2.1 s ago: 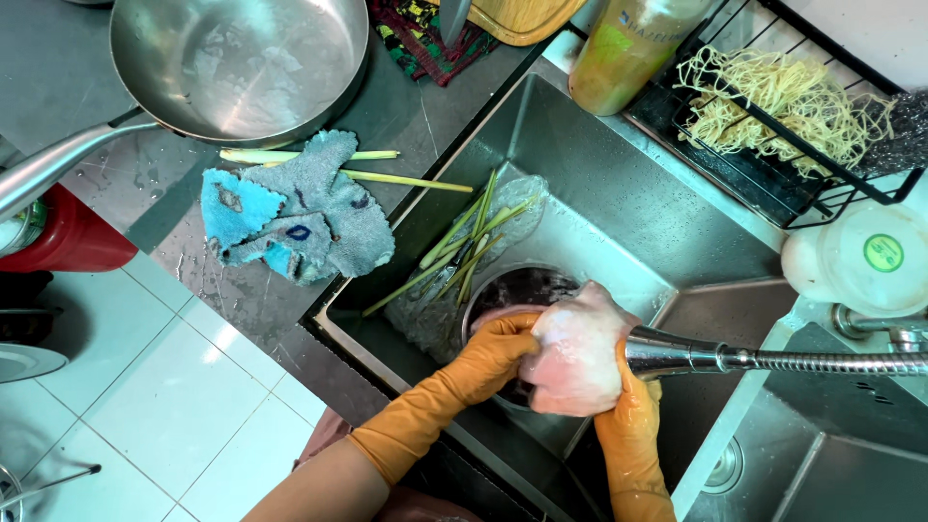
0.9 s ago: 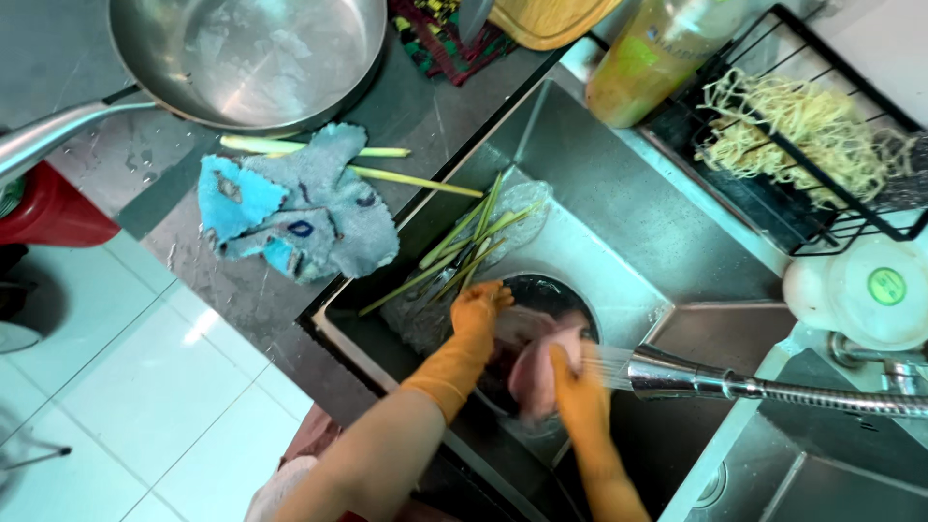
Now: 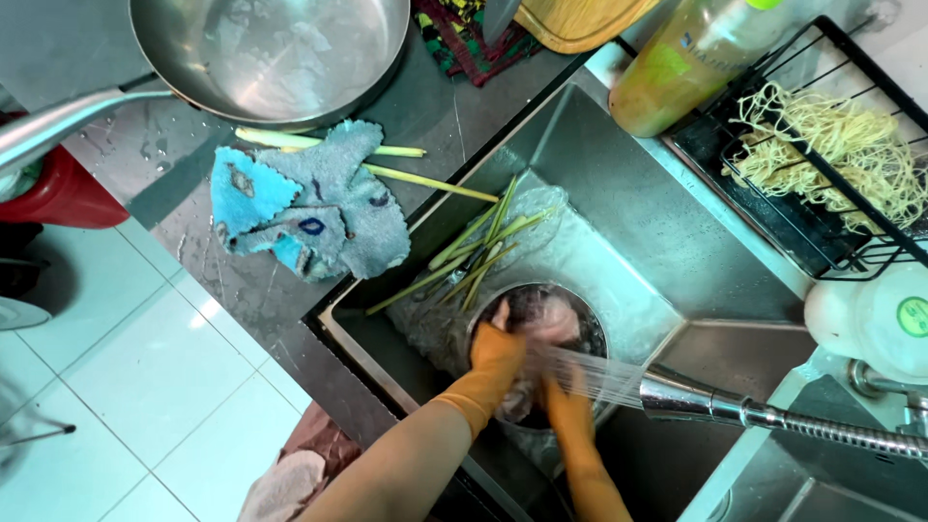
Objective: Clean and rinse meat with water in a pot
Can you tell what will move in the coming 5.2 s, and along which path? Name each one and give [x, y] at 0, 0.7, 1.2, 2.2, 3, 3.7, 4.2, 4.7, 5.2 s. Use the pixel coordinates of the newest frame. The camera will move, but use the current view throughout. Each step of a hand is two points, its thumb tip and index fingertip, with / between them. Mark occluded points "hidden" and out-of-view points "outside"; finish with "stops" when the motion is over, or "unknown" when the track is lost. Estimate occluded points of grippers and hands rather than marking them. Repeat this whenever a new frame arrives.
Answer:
round steel pot: [539, 354] [542, 353] [621, 341] [523, 354] [523, 354] [527, 349] [517, 354] stops
pale pig ear: [548, 325] [524, 359] [516, 311] [532, 358] [535, 350] [540, 341] [561, 371] [536, 324] [514, 317]
red and white pork piece: [512, 380] [533, 313] [503, 254] [531, 312] [484, 366] stops
chrome flexible faucet sprayer: [689, 397] [689, 397] [689, 397] [689, 397] [695, 363] [692, 382] stops
left hand: [527, 331]/[491, 320] [520, 332]/[502, 326] [497, 268]/[490, 267] [516, 351]/[521, 322] [546, 303]/[555, 307] [509, 309]/[508, 295] [480, 305]/[475, 298] [473, 294]/[474, 293] [474, 296]/[479, 292]
right hand: [543, 371]/[552, 355] [562, 406]/[574, 399] [660, 390]/[684, 361] [567, 393]/[578, 377] [661, 359]/[690, 338] [558, 346]/[567, 327] [534, 359]/[557, 339] [466, 351]/[486, 331] [489, 361]/[504, 337]

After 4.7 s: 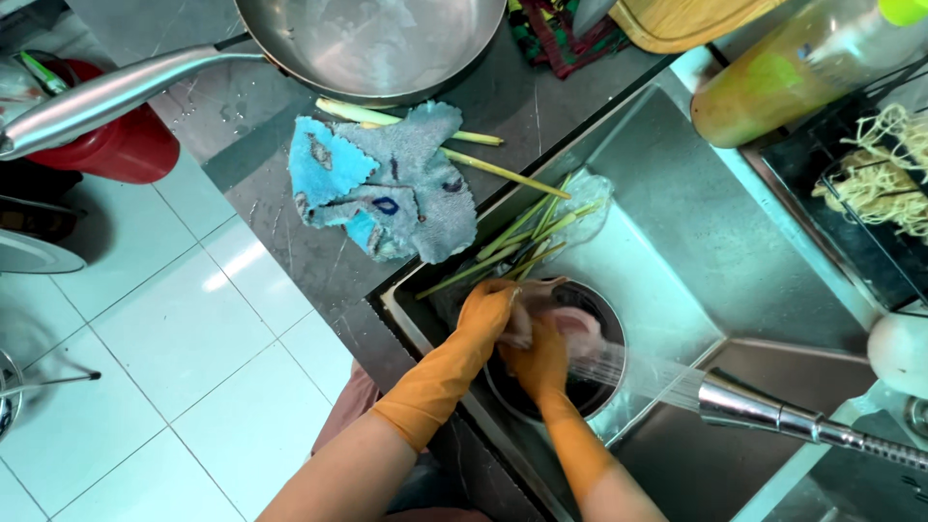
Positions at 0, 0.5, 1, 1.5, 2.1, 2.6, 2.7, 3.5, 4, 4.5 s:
pale pig ear: [571, 328] [555, 319] [542, 320] [541, 321] [606, 379] [574, 336] [558, 329] [558, 328] [563, 339] [564, 322]
right hand: [498, 347]/[519, 329] [527, 361]/[543, 338] [557, 341]/[555, 327] [547, 358]/[553, 327] [569, 368]/[601, 357] [542, 340]/[557, 320] [546, 381]/[544, 355] [559, 354]/[554, 330] [585, 366]/[581, 363] [551, 345]/[579, 315]

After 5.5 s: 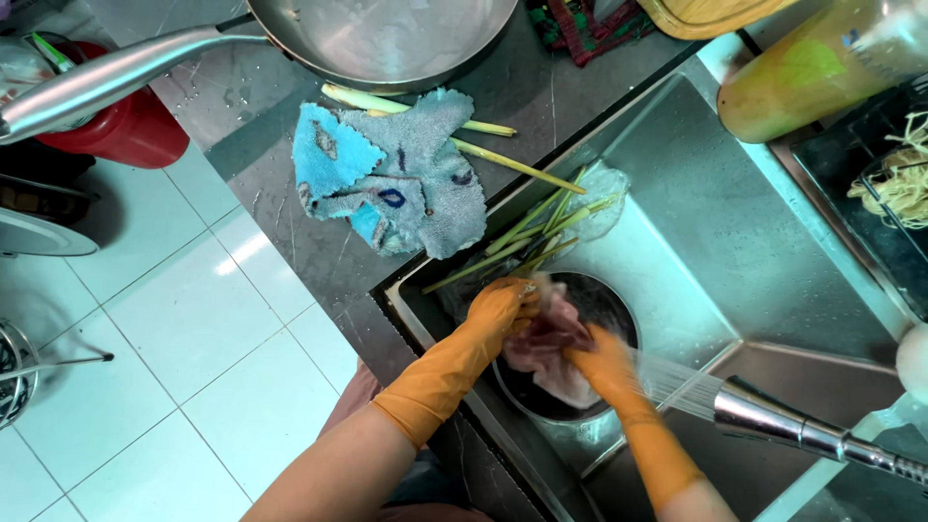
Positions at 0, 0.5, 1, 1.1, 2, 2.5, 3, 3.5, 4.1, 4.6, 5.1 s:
round steel pot: [564, 345] [566, 352] [573, 348] [573, 348] [573, 348] [573, 348] [573, 348] [573, 348] [572, 334] [735, 358] [664, 349]
pale pig ear: [554, 355] [583, 320] [592, 343] [604, 350] [609, 343] [583, 353] [572, 373] [617, 332] [659, 259] [630, 258] [628, 323]
red and white pork piece: [552, 360] [552, 360] [561, 325] [563, 323] [627, 301] [621, 300] [668, 359] outside hidden outside [923, 392]
left hand: [516, 291]/[536, 283] [514, 294]/[532, 285] [556, 349]/[536, 350] [567, 341]/[519, 335] [602, 324]/[551, 299] [568, 341]/[557, 330] [583, 329]/[569, 322] [665, 326]/[649, 263] [696, 243]/[672, 179] [664, 236]/[631, 159] [667, 296]/[635, 241]
right hand: [550, 348]/[571, 326] [570, 338]/[597, 326] [597, 341]/[608, 346] [599, 372]/[614, 353] [579, 348]/[606, 351] [672, 430]/[675, 413] [817, 472]/[822, 458] outside [591, 399]/[598, 390] [763, 445]/[803, 386] [676, 427]/[693, 417]

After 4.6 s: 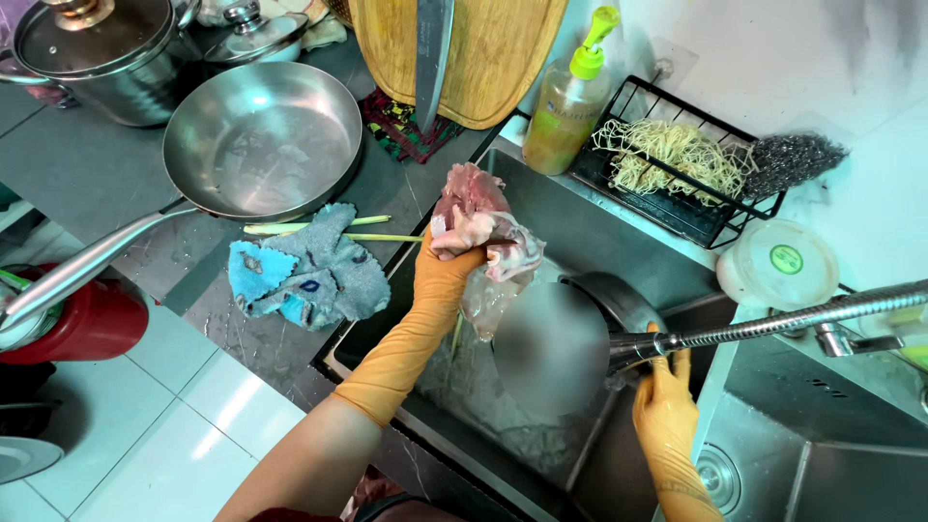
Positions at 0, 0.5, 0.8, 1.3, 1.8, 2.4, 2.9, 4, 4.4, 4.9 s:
round steel pot: [609, 326] [567, 342] [525, 352] [541, 358] [522, 337] [531, 345] [530, 341] [535, 348] stops
pale pig ear: [500, 278] [521, 327] [555, 354] [566, 346] [543, 311] [549, 321] [550, 321] [552, 346] [552, 346] [561, 335]
red and white pork piece: [470, 209] [486, 255] [516, 358] [524, 345] stops
left hand: [489, 250]/[459, 211] [509, 289]/[487, 263] [524, 339]/[506, 326] [481, 387]/[479, 371] [474, 376]/[472, 357] [479, 382]/[482, 360] [476, 382]/[482, 357] [479, 385]/[484, 363] stops
right hand: [653, 385]/[654, 327] [597, 401]/[606, 387] [576, 408]/[583, 385] [580, 420]/[590, 397] [526, 362]/[542, 332] [537, 361]/[549, 347] [537, 393]/[544, 329] [730, 374]/[744, 354] [598, 379]/[596, 365] [545, 379]/[541, 374]

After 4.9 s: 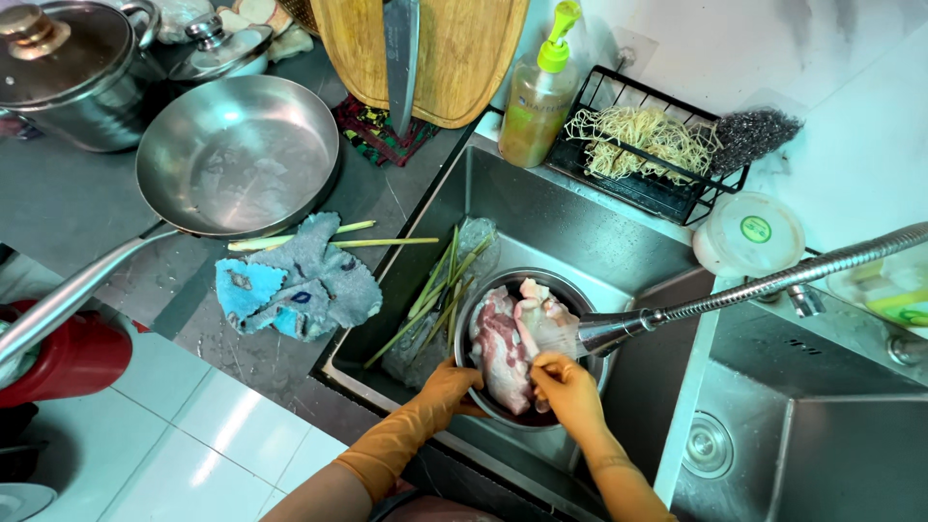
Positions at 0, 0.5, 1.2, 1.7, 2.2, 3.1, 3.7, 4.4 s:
chrome faucet lever: [806, 300] [806, 300] [806, 300] [806, 300] hidden hidden [810, 294] [829, 303]
round plastic lid with green sticker: [754, 233] [754, 233] [754, 233] [754, 233] [768, 218] [758, 191] stops
right hand: [537, 373]/[533, 368] [603, 376]/[593, 367] [644, 364]/[639, 350] [743, 312]/[743, 299] [783, 219]/[777, 228] [820, 289]/[799, 310] [834, 282]/[816, 303] [746, 238]/[767, 236]

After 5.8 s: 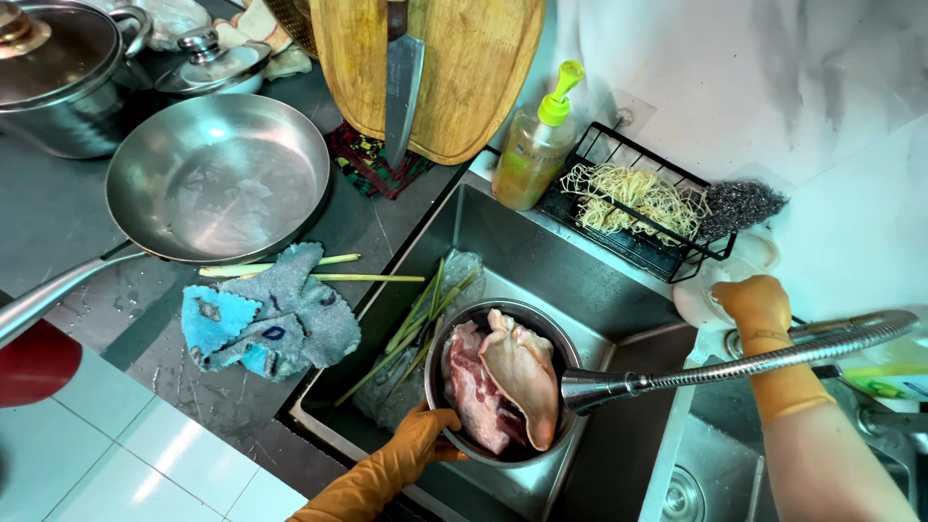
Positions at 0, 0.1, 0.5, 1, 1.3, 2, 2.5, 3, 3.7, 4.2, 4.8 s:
round plastic lid with green sticker: [750, 252] [750, 252] [750, 252] [750, 252] [750, 252] [750, 252] [750, 252] [750, 252] hidden hidden [733, 286]
small white plastic spoon: hidden hidden hidden hidden [712, 285] [753, 343] [614, 438] [716, 418] [756, 245] hidden hidden
right hand: [716, 289]/[738, 304] [723, 292]/[737, 313] [754, 304]/[746, 302] [705, 270]/[715, 274] [713, 275]/[706, 278] [821, 359]/[787, 337] [663, 481]/[649, 465] [720, 423]/[713, 423] [760, 239]/[764, 229] [750, 292]/[755, 273] [704, 307]/[729, 281]

